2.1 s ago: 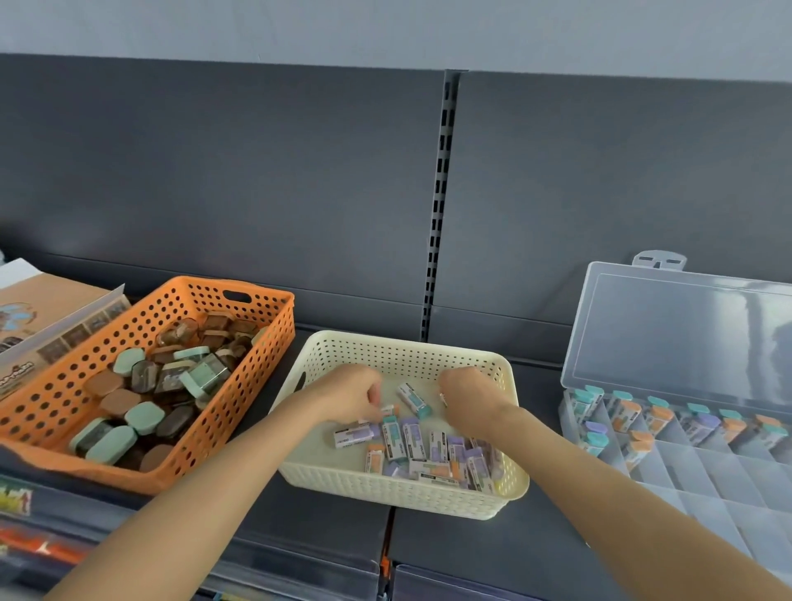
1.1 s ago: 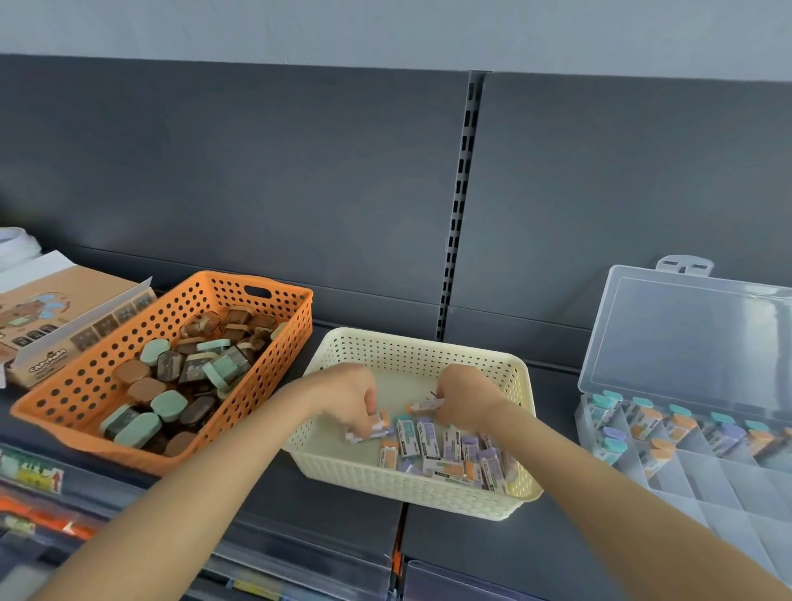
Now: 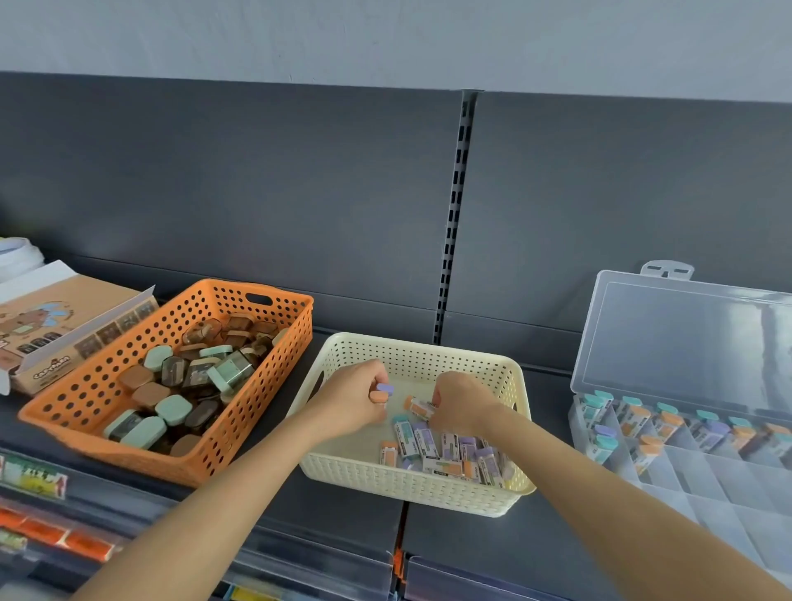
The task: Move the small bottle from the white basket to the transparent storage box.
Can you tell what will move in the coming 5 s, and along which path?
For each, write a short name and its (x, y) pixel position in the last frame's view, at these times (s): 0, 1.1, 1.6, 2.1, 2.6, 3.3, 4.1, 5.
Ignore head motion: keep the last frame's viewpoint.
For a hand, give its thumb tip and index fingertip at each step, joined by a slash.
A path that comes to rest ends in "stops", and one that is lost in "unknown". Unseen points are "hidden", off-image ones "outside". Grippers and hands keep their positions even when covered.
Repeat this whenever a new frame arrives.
purple- and orange-capped small bottles: (381, 393) (722, 421) (705, 459) (698, 467) stops
teal- and orange-capped small bottles: (421, 408) (775, 431) (754, 459) (735, 479) stops
left hand: (380, 406)/(384, 394) (710, 429)/(726, 425) (694, 459)/(700, 459) (700, 459)/(698, 450) (704, 455)/(705, 411) (461, 423)/(452, 381) (415, 454)/(411, 410) (400, 426)/(404, 417)
right hand: (437, 416)/(439, 409) (788, 428)/(771, 412) (763, 449)/(748, 443) (739, 459)/(714, 444) (733, 446)/(711, 410) (531, 406)/(512, 375) (451, 443)/(452, 433) (459, 462)/(418, 459)

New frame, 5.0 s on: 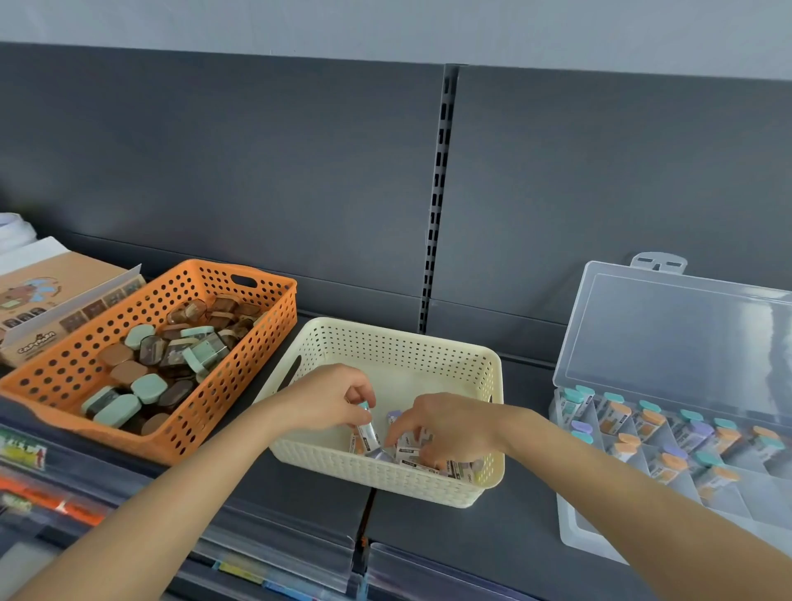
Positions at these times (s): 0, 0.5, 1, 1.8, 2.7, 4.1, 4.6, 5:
teal- and orange-capped small bottles: (366, 429) (359, 431) (365, 436) (500, 373) (776, 487) (758, 493) (759, 488) (760, 485)
purple- and orange-capped small bottles: hidden (440, 414) (442, 412) (550, 379) outside outside outside outside
left hand: (372, 413)/(378, 405) (363, 437)/(375, 429) (373, 459)/(372, 430) (516, 385)/(509, 362) (783, 498)/outside outside/(772, 448) (656, 434)/(635, 372) (436, 412)/(440, 364)
right hand: (428, 452)/(387, 447) (440, 415)/(411, 397) (443, 404)/(420, 391) (552, 372)/(558, 365) outside outside (703, 439)/(677, 398) (516, 402)/(503, 363)

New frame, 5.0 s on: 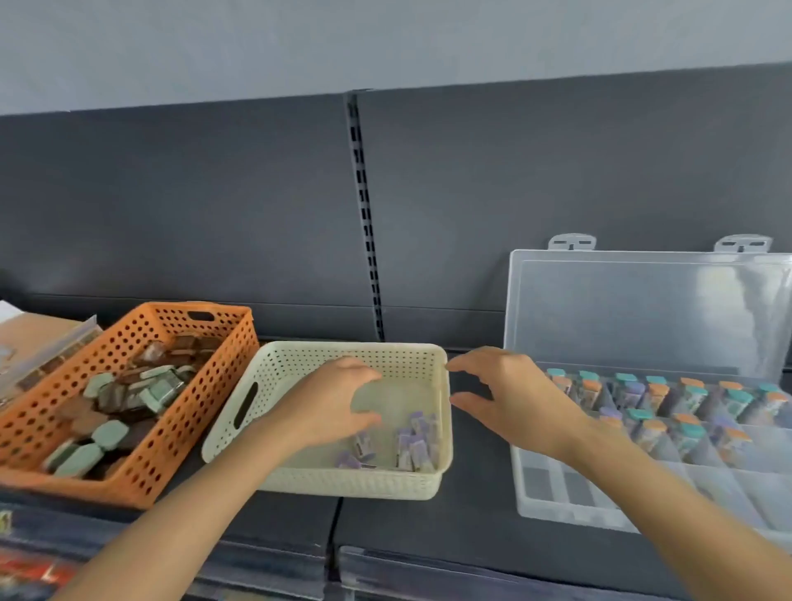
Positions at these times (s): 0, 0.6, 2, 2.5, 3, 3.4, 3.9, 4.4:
purple-capped small bottles: hidden (359, 437) (354, 446) (350, 437) (354, 456) (355, 427) (382, 366) (530, 364)
purple-capped small bottles: hidden hidden (369, 406) (376, 442) (371, 424) (368, 385) (411, 352) (580, 362)
left hand: (385, 412)/(387, 367) (366, 455)/(359, 426) (349, 443)/(353, 433) (347, 440)/(348, 424) (352, 453)/(354, 450) (350, 434)/(368, 414) (385, 370)/(389, 357) (527, 368)/(544, 352)
right hand: (449, 390)/(437, 356) (401, 398)/(389, 380) (381, 411)/(375, 408) (396, 471)/(399, 448) (384, 444)/(374, 421) (380, 396)/(378, 380) (434, 342)/(430, 314) (579, 353)/(577, 324)

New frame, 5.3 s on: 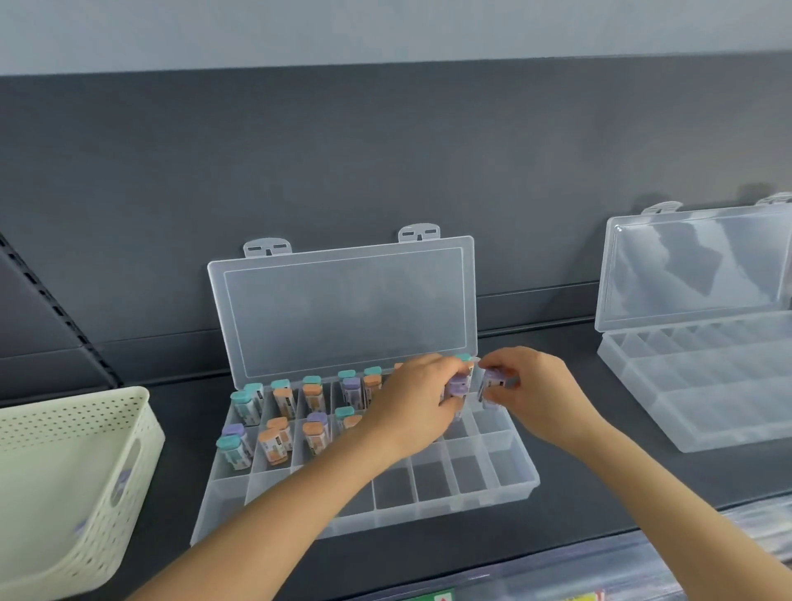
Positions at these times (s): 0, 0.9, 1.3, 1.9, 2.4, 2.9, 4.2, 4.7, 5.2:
purple-capped small bottles: (457, 388) (452, 407) stops
purple-capped small bottles: (494, 383) (482, 408) (484, 406) stops
purple-capped small bottles: hidden hidden hidden hidden hidden (96, 499) outside (21, 568) (24, 590)
purple-capped small bottles: hidden hidden hidden hidden hidden hidden (101, 542) (71, 461) (72, 456)
left hand: (463, 386)/(471, 365) (459, 401)/(459, 383) (420, 395)/(413, 357) (115, 430)/(128, 386) (105, 486)/(128, 454) (92, 499)/(91, 479) outside/(5, 511) (14, 571)/(39, 549) (9, 597)/(70, 565)
right hand: (491, 388)/(479, 374) (478, 396)/(470, 390) (427, 395)/(419, 360) (168, 424)/(167, 383) (57, 431)/(63, 396) (68, 434)/(70, 414) (85, 526)/(102, 512) (68, 444)/(75, 447) (71, 437)/(78, 441)

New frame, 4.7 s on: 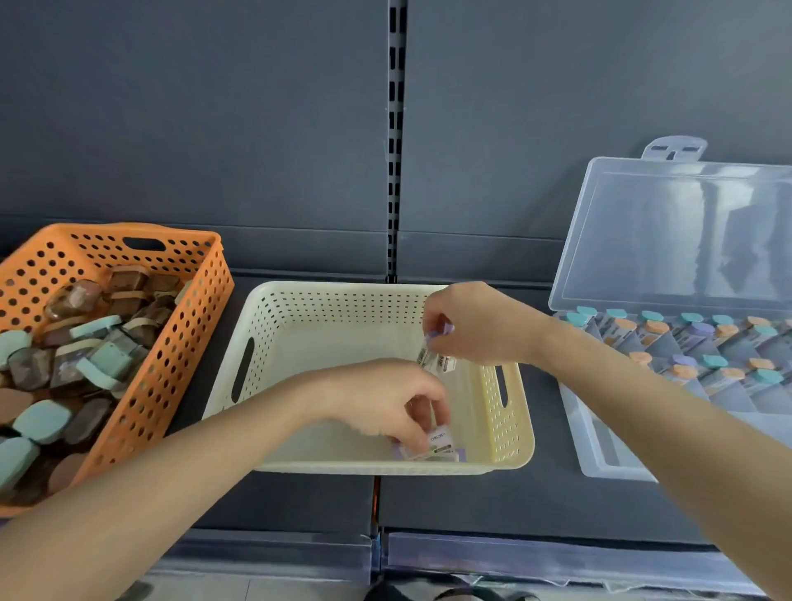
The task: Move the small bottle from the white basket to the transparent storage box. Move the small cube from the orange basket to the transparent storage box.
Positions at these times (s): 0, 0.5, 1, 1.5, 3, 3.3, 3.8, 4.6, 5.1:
purple-capped small bottles: (434, 444) (431, 462) (415, 426) (528, 350) (615, 427) stops
purple-capped small bottles: (437, 352) (444, 348) (449, 344) (568, 317) (652, 427) (656, 428) (661, 430) stops
left hand: (429, 445)/(444, 430) (425, 466)/(461, 449) (421, 431)/(447, 416) (522, 350)/(560, 332) (626, 416)/(640, 392) (631, 414)/(637, 392) (634, 424)/(635, 386) (652, 420)/(646, 348) (602, 430)/(586, 355)
right hand: (436, 335)/(435, 339) (443, 329)/(444, 334) (454, 324)/(431, 326) (579, 321)/(555, 303) (651, 417)/(633, 396) (653, 416)/(635, 395) (655, 413)/(635, 393) (720, 418)/(689, 366) (691, 420)/(660, 358)

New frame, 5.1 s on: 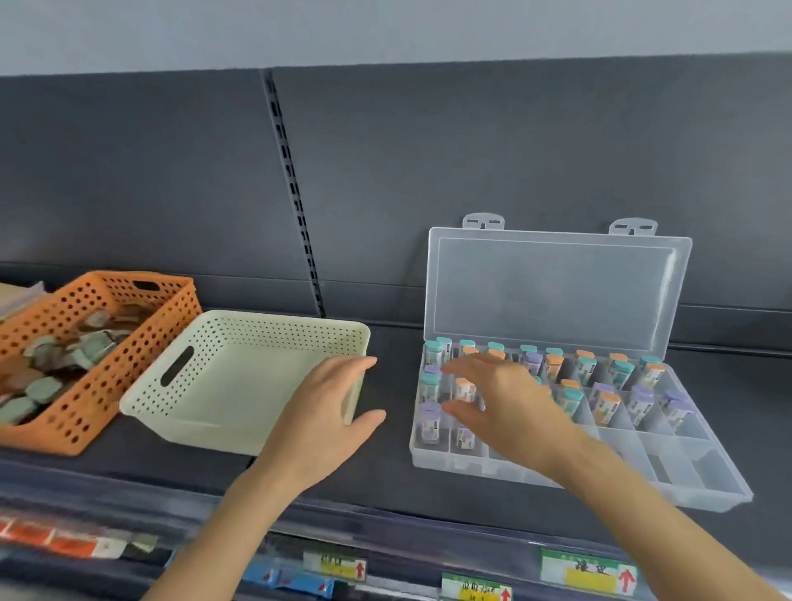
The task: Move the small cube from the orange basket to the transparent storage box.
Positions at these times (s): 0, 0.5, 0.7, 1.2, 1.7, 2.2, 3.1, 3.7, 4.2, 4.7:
beige-lidded small cubes: hidden hidden hidden hidden hidden hidden (31, 315) (11, 314) outside outside
green- and beige-lidded small cubes: hidden hidden hidden hidden (61, 348) (83, 354) (72, 305) (81, 298) (67, 295) (52, 291)
left hand: (382, 405)/(377, 352) (149, 417)/(149, 358) (80, 416)/(80, 364) (33, 376)/(30, 338) (38, 357)/(51, 314) (66, 360)/(88, 329) (25, 315)/(39, 296) outside/(41, 294) outside/(21, 295) outside/(18, 292)
right hand: (436, 397)/(431, 356) (228, 407)/(238, 366) (157, 414)/(170, 373) (91, 356)/(97, 331) (54, 354)/(62, 331) (79, 354)/(83, 337) (74, 299)/(55, 283) (69, 302)/(64, 292) (92, 341)/(116, 328) (31, 293)/(52, 271)

